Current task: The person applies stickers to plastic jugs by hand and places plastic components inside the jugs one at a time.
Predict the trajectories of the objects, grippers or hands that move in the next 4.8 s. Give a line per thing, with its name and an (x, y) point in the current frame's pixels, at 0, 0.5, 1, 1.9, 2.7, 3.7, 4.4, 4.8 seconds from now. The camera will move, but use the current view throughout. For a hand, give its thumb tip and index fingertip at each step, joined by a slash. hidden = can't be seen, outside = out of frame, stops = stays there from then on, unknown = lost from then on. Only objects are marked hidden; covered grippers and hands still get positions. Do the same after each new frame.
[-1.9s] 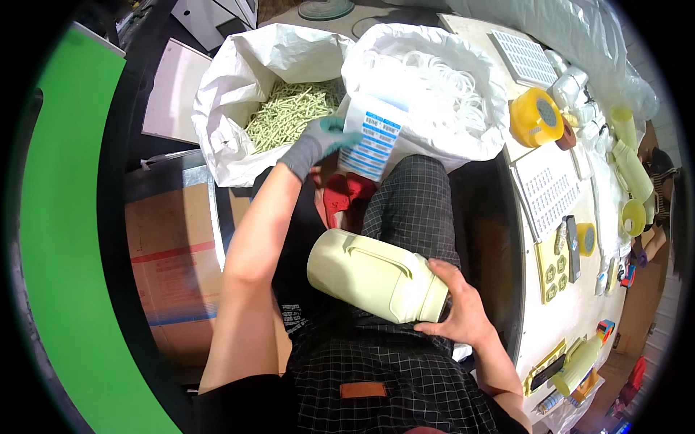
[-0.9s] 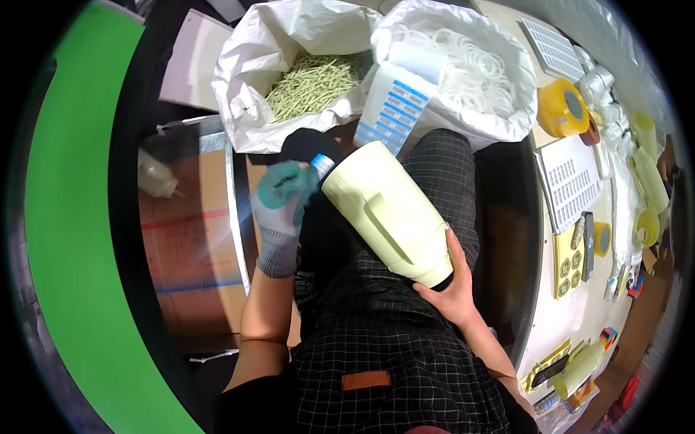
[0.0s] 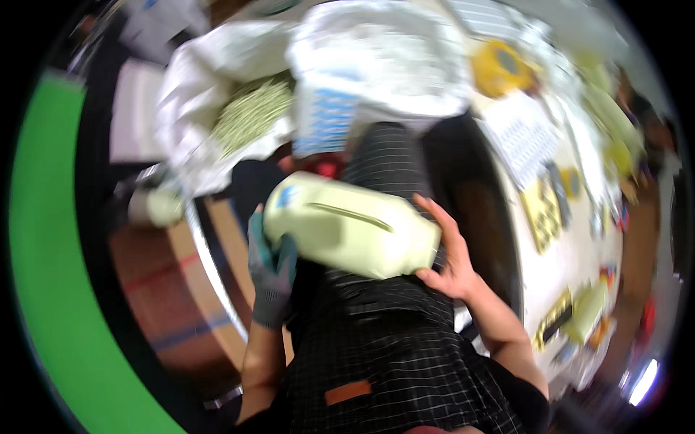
pale green plastic jug: (350, 226) (343, 221) (344, 206) (344, 206) (344, 206) (347, 217) (347, 217) (331, 222)
small knife with wrapped handle: (544, 185) (544, 185) (550, 174) (522, 134) hidden (380, 214) (382, 213) (368, 229)
clear sticker with black logo: hidden hidden hidden hidden hidden (354, 209) (354, 208) (307, 213)
left hand: (287, 231)/(270, 212) (359, 243)/(351, 210) (471, 202)/(486, 167) (485, 204)/(495, 173) (487, 213)/(487, 184) (360, 258)/(353, 242) (355, 253)/(349, 228) (306, 156)/(301, 135)
right hand: (411, 270)/(423, 201) (356, 167)/(361, 144) (537, 174)/(544, 159) (516, 139)/(521, 131) (524, 131)/(525, 119) (375, 223)/(361, 206) (385, 218)/(378, 194) (360, 234)/(358, 214)

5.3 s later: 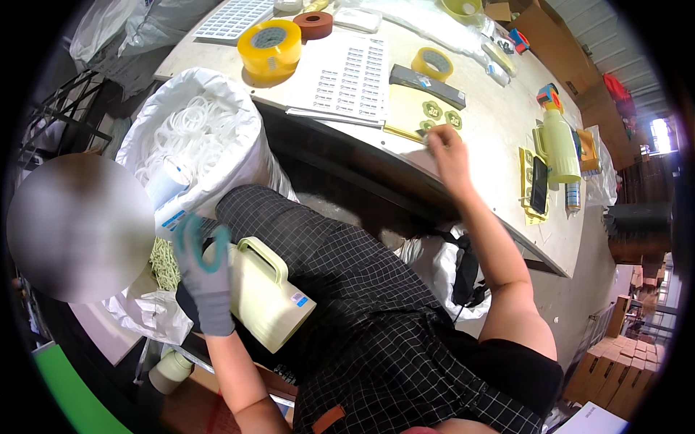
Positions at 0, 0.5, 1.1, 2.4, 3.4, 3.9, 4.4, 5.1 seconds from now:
pale green plastic jug: (264, 295) (264, 295) (264, 295) (252, 297) (258, 291) outside outside outside
small knife with wrapped handle: (428, 137) (434, 140) (442, 145) (276, 306) (304, 297) (408, 50) (385, 61) (365, 80)
green flower-shaped sticker: (428, 127) (428, 127) (412, 163) (253, 298) (246, 292) hidden hidden hidden
left hand: (227, 229)/(205, 213) (412, 139)/(406, 122) (398, 193)/(396, 143) (249, 295)/(245, 306) (302, 364)/(307, 382) (290, 330)/(282, 311) (230, 342)/(215, 343) (200, 352)/(188, 343)
right hand: (423, 139)/(424, 137) (435, 123)/(444, 124) (424, 152)/(442, 145) (281, 320)/(261, 294) (306, 293)/(275, 279) (412, 22)/(395, 28) (382, 69)/(388, 49) (296, 231)/(284, 206)

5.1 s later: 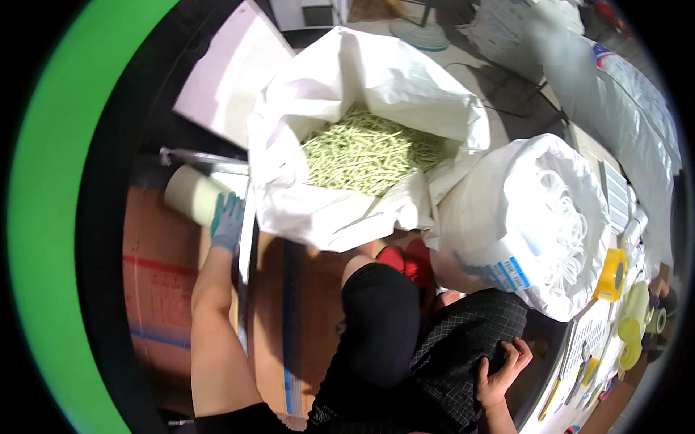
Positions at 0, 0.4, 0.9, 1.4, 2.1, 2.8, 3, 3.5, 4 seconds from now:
pale green plastic jug: (200, 197) (202, 239) outside (447, 429) (468, 401) (492, 430) (489, 428) (489, 418) (475, 412)
pale green plastic sprue: hidden (204, 237) (422, 416) (414, 415) hidden hidden hidden hidden hidden
translucent white plastic ring: hidden hidden hidden hidden hidden (560, 226) (559, 231) (464, 377) (449, 381)
left hand: (239, 222)/(244, 201) (227, 242)/(187, 223) (421, 423)/(444, 409) (421, 411)/(423, 396) (444, 354)/(413, 378) (455, 417)/(481, 399) (452, 412)/(478, 396) (451, 396)/(459, 385) (439, 402)/(436, 392)
right hand: (484, 360)/(505, 345) (479, 353)/(500, 339) (403, 417)/(457, 384) (409, 406)/(449, 383) (417, 344)/(471, 327) (557, 226)/(561, 225) (556, 230)/(557, 228) (462, 405)/(479, 391) (444, 412)/(457, 402)

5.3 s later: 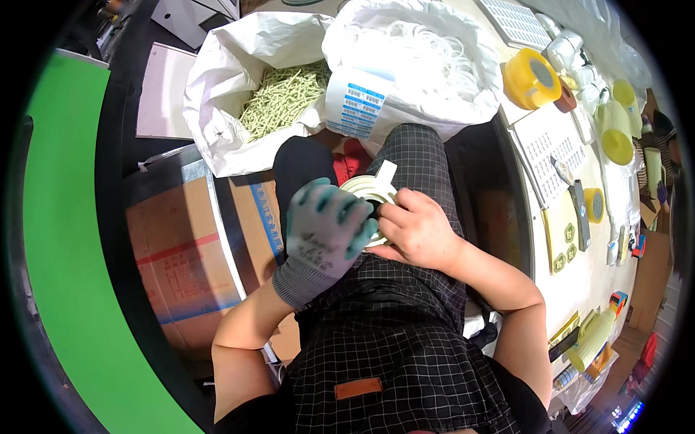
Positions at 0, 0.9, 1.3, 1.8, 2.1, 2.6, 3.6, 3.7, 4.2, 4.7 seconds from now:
pale green plastic jug: (366, 208) (370, 242) (368, 243) (372, 234) (357, 219) (352, 224) (355, 213) (364, 210) (362, 202) (362, 202)
roll of blue and white labels: (359, 98) (363, 103) (366, 108) (352, 114) (363, 92) stops
small blue and white sticker: hidden hidden hidden (307, 163) (300, 209) (295, 218) hidden hidden hidden hidden
small knife with wrapped handle: (563, 170) (563, 170) (563, 170) (563, 170) (563, 170) (563, 170) (563, 170) (558, 170) (553, 156) (556, 150)
left hand: (363, 219)/(357, 201) (353, 121)/(343, 114) (332, 155)/(327, 137) (295, 168)/(289, 159) (281, 215)/(281, 210) (289, 223)/(284, 220) (360, 227)/(358, 195) (393, 213)/(400, 182) (509, 201)/(527, 172) (511, 202)/(528, 173)
right hand: (376, 252)/(385, 227) (422, 290)/(421, 232) (417, 290)/(420, 233) (414, 294)/(424, 226) (393, 284)/(406, 230) (388, 283)/(388, 254) (522, 166)/(526, 152) (551, 176)/(553, 161) (552, 154)/(555, 158) (546, 142)/(550, 156)

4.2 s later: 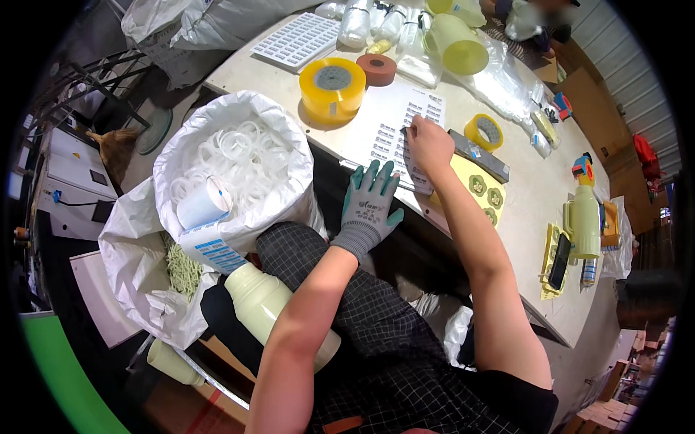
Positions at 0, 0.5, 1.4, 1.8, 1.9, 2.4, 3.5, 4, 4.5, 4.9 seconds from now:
small knife with wrapped handle: (408, 132) (405, 126) (287, 302) (286, 300) (287, 299) (279, 308) (491, 178) (493, 189) (429, 224) (270, 304)
green flower-shaped sticker: (477, 186) (477, 186) (477, 186) (477, 186) (477, 186) (477, 186) (477, 186) (481, 196) (405, 248) (277, 325)
left hand: (398, 210)/(394, 171) (400, 210)/(395, 172) (307, 348)/(286, 344) (307, 347)/(290, 338) (305, 347)/(291, 335) (232, 319)/(216, 304) (467, 193)/(461, 172) (469, 207)/(462, 172) (423, 316)/(431, 291) (339, 365)/(280, 351)
right hand: (408, 129)/(413, 129) (392, 127)/(407, 133) (285, 315)/(298, 298) (286, 312)/(299, 293) (287, 306)/(301, 286) (280, 319)/(285, 286) (484, 177)/(492, 181) (480, 189)/(497, 189) (408, 229)/(427, 219) (274, 310)/(289, 287)

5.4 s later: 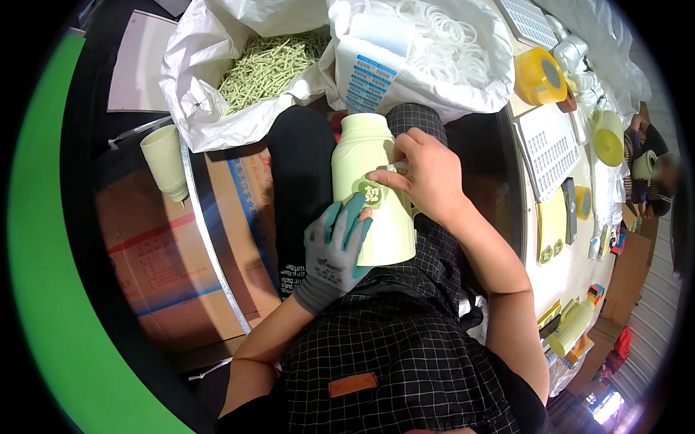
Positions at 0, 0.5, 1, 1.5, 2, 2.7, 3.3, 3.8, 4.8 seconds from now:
pale green plastic jug: (371, 190) (381, 191) (575, 183) (624, 209) stops
pale green plastic jug: (165, 162) (165, 162) (165, 162) (165, 162) (171, 156) (148, 180) (376, 211) (363, 213) (371, 207)
small knife with wrapped handle: (395, 167) (409, 248) (584, 238) (548, 188) (559, 203) stops
green flower-shaped sticker: (369, 193) (367, 179) (599, 176) hidden hidden hidden hidden hidden hidden
pale green plastic sprue: hidden hidden hidden hidden hidden hidden (381, 216) (386, 244) hidden
left hand: (375, 251)/(365, 208) (365, 237)/(358, 208) (432, 249)/(434, 209) (389, 218)/(385, 182) (195, 154)/(171, 143) (168, 215)/(158, 206) (385, 243)/(363, 182) (364, 258)/(367, 233) (395, 237)/(370, 179)
right hand: (378, 172)/(407, 158) (378, 271)/(390, 204) (574, 219)/(591, 208) (548, 189)/(561, 183) (438, 196)/(448, 171) (386, 199)/(395, 169) (351, 251)/(410, 169) (347, 244)/(380, 182) (457, 70)/(458, 64)

